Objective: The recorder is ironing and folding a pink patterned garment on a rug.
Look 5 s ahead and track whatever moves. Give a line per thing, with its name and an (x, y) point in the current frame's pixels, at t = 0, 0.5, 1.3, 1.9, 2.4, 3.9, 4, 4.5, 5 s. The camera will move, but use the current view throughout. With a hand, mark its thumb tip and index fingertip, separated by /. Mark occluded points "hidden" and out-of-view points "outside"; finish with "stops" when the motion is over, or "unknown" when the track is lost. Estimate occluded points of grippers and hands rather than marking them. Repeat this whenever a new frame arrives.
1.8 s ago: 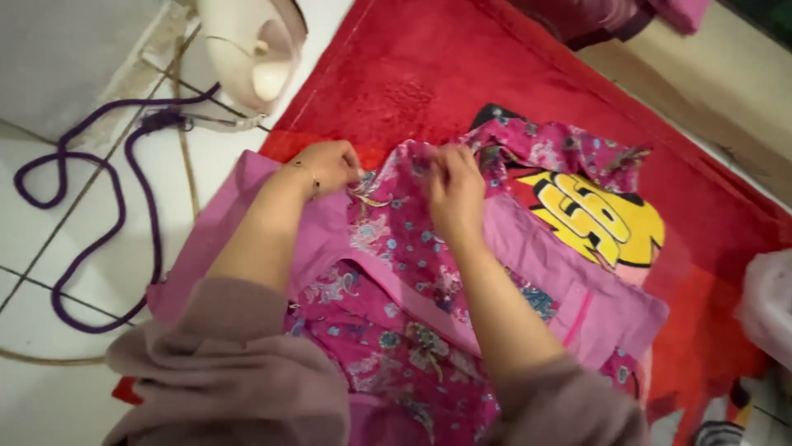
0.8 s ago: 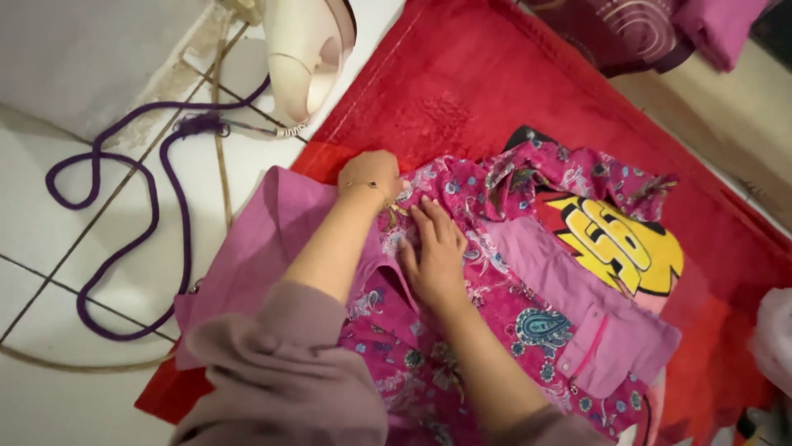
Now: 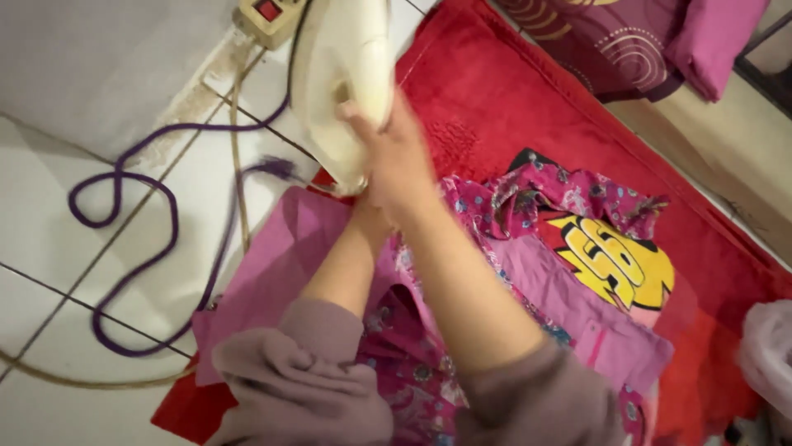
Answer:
cream electric iron with purple cord: (344, 87) (535, 305) (465, 252) (437, 234) (433, 231) (522, 323) (539, 320) (542, 296) (537, 271)
left hand: (402, 186)/(411, 172) (412, 196)/(398, 186) (404, 205)/(389, 190) (368, 206)/(351, 200) (357, 202)/(353, 197) (461, 241)/(482, 199) (472, 264)/(492, 229) (466, 266)/(462, 220) (453, 257)/(450, 209)
right hand: (346, 112)/(350, 88) (531, 298)/(543, 259) (460, 231)/(475, 207) (425, 216)/(439, 190) (427, 206)/(449, 180) (507, 321)/(518, 286) (526, 311)/(542, 279) (533, 300)/(539, 264) (535, 273)/(536, 237)

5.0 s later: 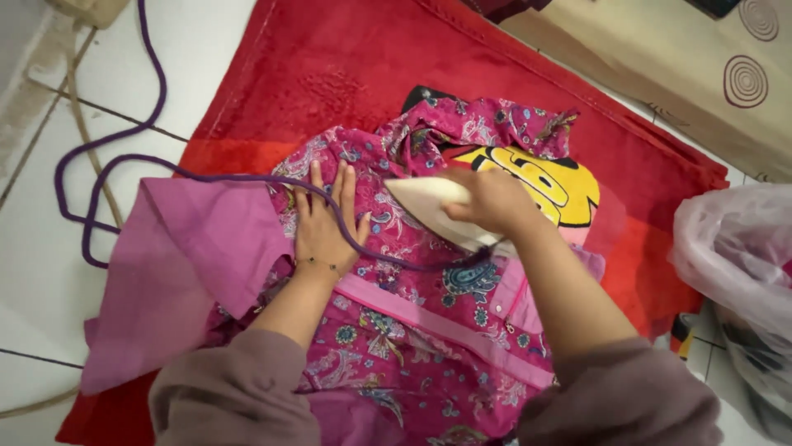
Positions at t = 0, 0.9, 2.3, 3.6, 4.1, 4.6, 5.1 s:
cream electric iron with purple cord: (445, 212) (487, 236) (479, 247) (566, 318) (554, 300) (559, 294) (543, 290)
left hand: (365, 215)/(347, 166) (366, 214)/(361, 173) (366, 219)/(356, 177) (459, 231)/(464, 186) (436, 215)/(429, 180) (427, 211)/(413, 172) (430, 213)/(421, 174)
right hand: (449, 212)/(445, 173) (478, 209)/(492, 187) (526, 204)/(533, 188) (569, 306)/(555, 269) (554, 296)/(550, 260) (555, 299)/(543, 263) (537, 305)/(522, 265)

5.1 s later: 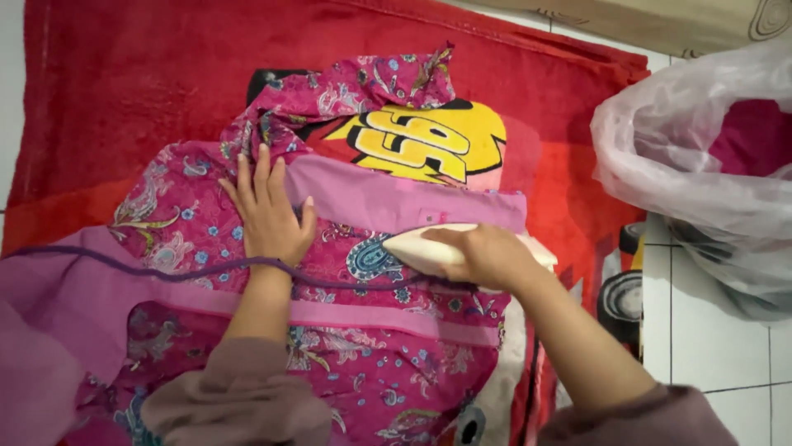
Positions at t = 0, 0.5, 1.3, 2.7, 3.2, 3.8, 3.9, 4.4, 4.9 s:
cream electric iron with purple cord: (452, 253) (520, 233) (522, 229) (475, 290) (467, 270) (527, 263) (529, 263) (461, 280) (463, 285)
right hand: (447, 271)/(426, 230) (515, 231)/(505, 195) (522, 231)/(506, 200) (475, 252)/(489, 230) (464, 233)/(478, 212) (539, 224)/(550, 220) (541, 224)/(552, 221) (455, 273)/(454, 231) (457, 293)/(442, 251)

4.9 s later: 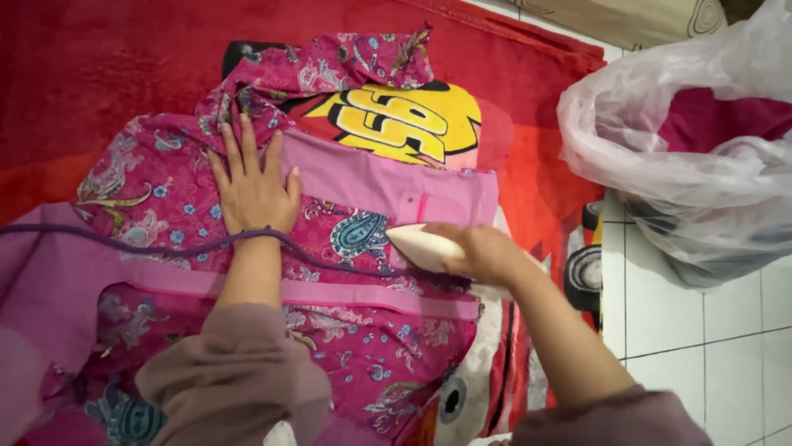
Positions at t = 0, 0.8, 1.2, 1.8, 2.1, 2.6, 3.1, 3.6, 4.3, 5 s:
cream electric iron with purple cord: (448, 254) (516, 231) (472, 278) (308, 283) (293, 274) (263, 279) (226, 282) (458, 294) (424, 296) (451, 225)
left hand: (295, 169)/(274, 129) (315, 204)/(306, 158) (262, 231)/(237, 179) (120, 239)/(107, 196) (82, 234)/(90, 190) (64, 240)/(83, 195) (113, 251)/(73, 202) (144, 243)/(104, 190) (249, 215)/(194, 181) (256, 212)/(209, 176)
right hand: (443, 262)/(427, 222) (514, 239)/(503, 202) (458, 296)/(437, 261) (288, 287)/(266, 246) (269, 285)/(242, 245) (225, 290)/(206, 251) (144, 279)/(178, 256) (447, 299)/(428, 259) (405, 301)/(394, 266) (454, 194)/(465, 164)

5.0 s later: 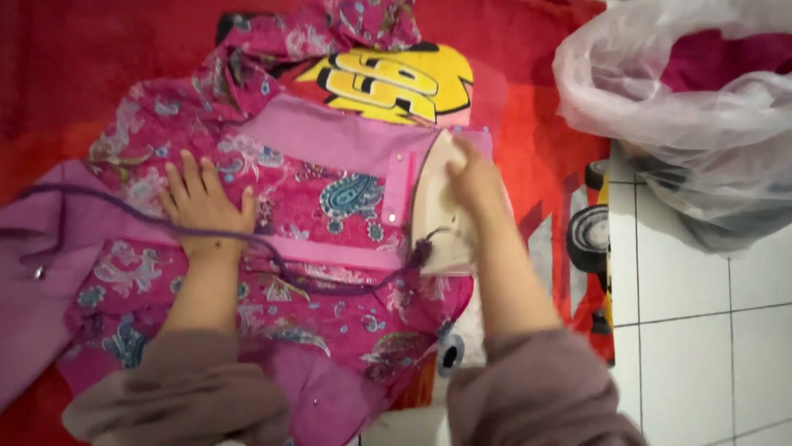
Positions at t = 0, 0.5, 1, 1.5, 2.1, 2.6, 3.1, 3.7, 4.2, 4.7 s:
cream electric iron with purple cord: (443, 204) (441, 243) (452, 289) (438, 267) (459, 265) (448, 236) (440, 244) (443, 238) (472, 209) (507, 195)
left hand: (250, 196)/(203, 161) (261, 196)/(199, 164) (259, 191)/(198, 160) (258, 190)/(198, 157) (258, 191)/(200, 159) (259, 192)/(200, 160) (257, 190)/(199, 157) (253, 189)/(193, 155) (254, 190)/(194, 152) (249, 191)/(200, 129)
right hand: (446, 172)/(455, 142) (435, 222)/(433, 191) (435, 262)/(422, 227) (424, 255)/(417, 220) (447, 237)/(442, 202) (438, 212)/(433, 180) (430, 227)/(425, 194) (440, 212)/(439, 180) (472, 179)/(475, 152) (514, 165)/(522, 140)

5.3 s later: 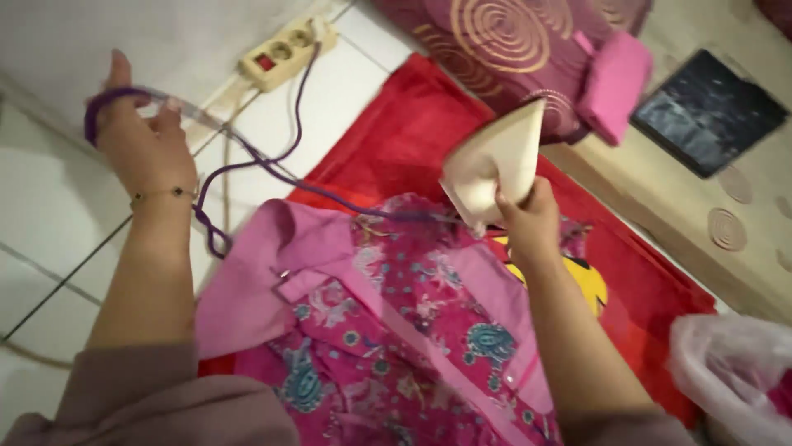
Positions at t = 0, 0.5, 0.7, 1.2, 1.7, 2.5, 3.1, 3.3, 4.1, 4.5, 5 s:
cream electric iron with purple cord: (493, 164) (357, 85) (350, 77) (345, 115) stops
pink paisley hooded jacket: (402, 328) (402, 328) (402, 328) (402, 328) (418, 331) (445, 291) (452, 287) (438, 309) (455, 252) (464, 253) (466, 257)
left hand: (182, 104)/(159, 76) (194, 236)/(189, 226) (196, 249)/(192, 223) (193, 233)/(197, 212) (378, 214)/(386, 183) (368, 236)/(372, 202) (310, 210)/(294, 208) (273, 187)/(253, 192) (358, 278)/(339, 270) (357, 246)/(340, 249) (339, 239)/(329, 246)
right hand: (497, 196)/(510, 182) (347, 115)/(365, 106) (338, 111)/(358, 101) (427, 225)/(435, 213) (550, 379)/(551, 388) (513, 394)/(509, 379) outside outside (559, 373)/(556, 370) (546, 358)/(548, 361) (558, 361)/(560, 363)

